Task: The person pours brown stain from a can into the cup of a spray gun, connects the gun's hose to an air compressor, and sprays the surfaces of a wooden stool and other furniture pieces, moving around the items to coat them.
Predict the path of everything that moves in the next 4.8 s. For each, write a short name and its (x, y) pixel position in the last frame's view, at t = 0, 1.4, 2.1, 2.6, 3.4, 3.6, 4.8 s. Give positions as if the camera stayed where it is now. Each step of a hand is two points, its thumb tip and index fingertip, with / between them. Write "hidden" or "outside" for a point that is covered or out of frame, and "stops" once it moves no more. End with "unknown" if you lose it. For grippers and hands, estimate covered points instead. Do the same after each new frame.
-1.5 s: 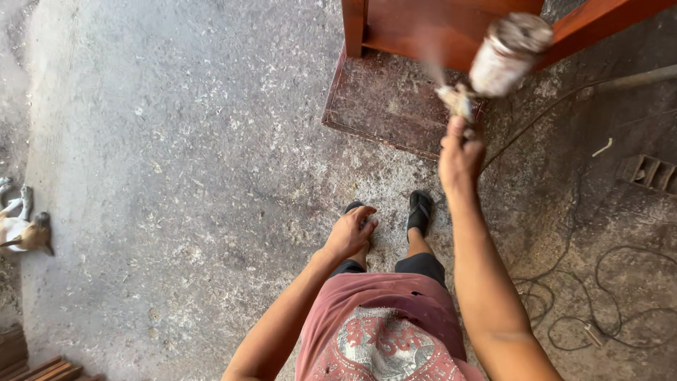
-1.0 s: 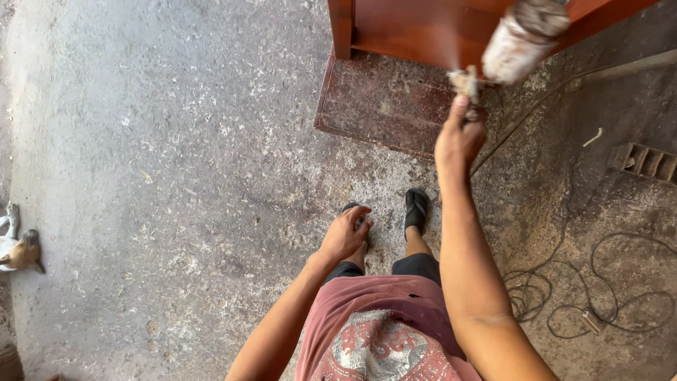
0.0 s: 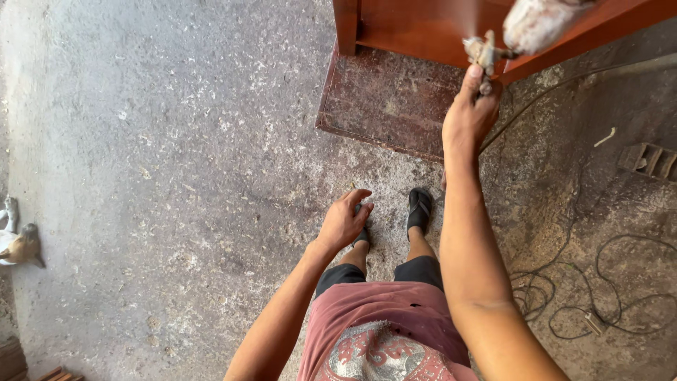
spray gun with metal cup: (508, 44) outside (519, 47) (419, 82) outside outside outside
air hose: (534, 101) (534, 101) (534, 101) (534, 101) (534, 101) (584, 142) outside
left hand: (370, 205)/(369, 193) (378, 191)/(376, 180) (390, 200)/(388, 188) (394, 220)/(392, 209) (601, 233)/(608, 203) (599, 146)/(601, 141) (602, 64)/(585, 68)
right hand: (480, 66)/(477, 77) outside (475, 78)/(480, 90) (413, 131)/(411, 136) outside outside outside

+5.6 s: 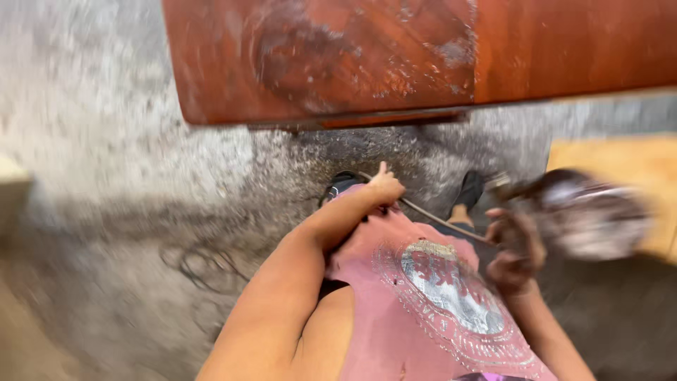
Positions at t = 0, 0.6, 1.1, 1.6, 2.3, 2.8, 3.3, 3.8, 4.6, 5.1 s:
spray gun with metal cup: (555, 206) (474, 188) outside outside outside outside (549, 10) outside hidden outside
air hose: (428, 215) (421, 188) (453, 151) (456, 121) (583, 41) (582, 64) (596, 59) (593, 61) outside (597, 7)
left hand: (392, 204)/(395, 196) (419, 202)/(413, 197) (453, 184)/(446, 180) (508, 135)/(491, 154) (674, 13)/(663, 28) (676, 46)/(664, 62) outside outside/(672, 61) outside outside
right hand: (512, 248)/(510, 214) (504, 222)/(493, 195) outside outside outside outside outside outside unknown

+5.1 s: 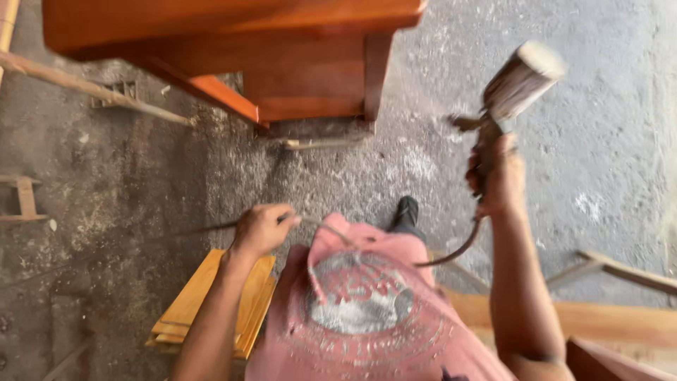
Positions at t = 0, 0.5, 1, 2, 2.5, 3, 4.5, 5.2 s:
spray gun with metal cup: (501, 108) (484, 81) (506, 144) (250, 147) (56, 166) (35, 117) (235, 208) (254, 232)
air hose: (317, 223) (325, 210) (304, 211) (193, 212) (144, 231) (142, 216) (244, 230) (263, 199)
left hand: (299, 219)/(294, 216) (300, 198)/(295, 195) (276, 197)/(273, 195) (306, 221)/(305, 218) (197, 210)/(201, 202) (216, 176)/(212, 174) (284, 215)/(281, 219) (268, 207)/(273, 211)
right hand: (515, 134)/(481, 153) (489, 98)/(464, 116) (493, 168)/(479, 162) (259, 195)/(256, 189) (93, 194)/(110, 191) (61, 121)/(74, 123) (249, 203)/(244, 202) (258, 217)/(245, 223)

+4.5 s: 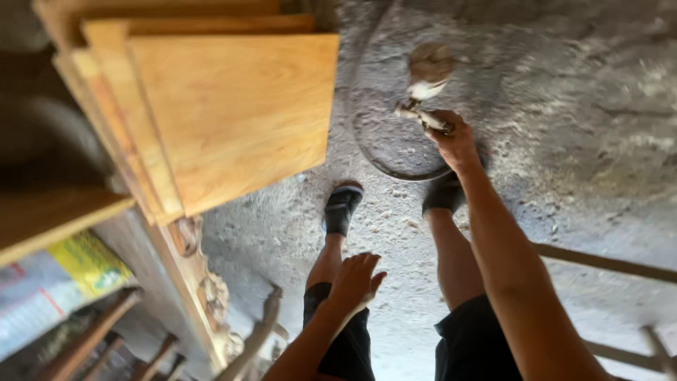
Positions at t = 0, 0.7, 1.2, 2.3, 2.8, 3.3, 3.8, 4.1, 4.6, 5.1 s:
spray gun with metal cup: (425, 93) (365, 114) (359, 121) stops
air hose: (370, 159) (433, 165) outside stops
left hand: (385, 279)/(379, 261) (402, 274)/(396, 260) (368, 300)/(371, 272) outside outside outside unknown
right hand: (428, 129)/(432, 115) (398, 128)/(391, 88) (412, 323)/(438, 296) outside outside outside outside outside outside outside

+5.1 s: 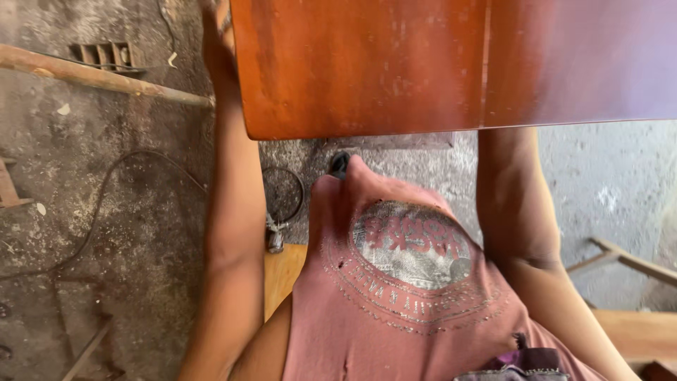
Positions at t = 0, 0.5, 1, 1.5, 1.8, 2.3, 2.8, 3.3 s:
spray gun with metal cup: (274, 233) (274, 233) (274, 233) (274, 233) (274, 233) (280, 237) (316, 264) outside
reddish-brown wooden table: (455, 64) (454, 40) (452, 11) (392, 119) stops
air hose: (137, 152) (137, 152) (137, 152) (137, 152) (137, 152) (277, 223) (206, 351) (406, 311)
left hand: outside (337, 150)/(335, 122) (327, 221)/(332, 210) (327, 254)/(332, 249) (303, 227)/(289, 236) (290, 228)/(285, 226) (330, 305)/(327, 294) (391, 270)/(380, 260)
right hand: outside outside (475, 52)/(469, 64) (339, 237)/(350, 238) (325, 244)/(326, 242) (317, 209)/(313, 204) (334, 296)/(316, 278) outside/(648, 344)

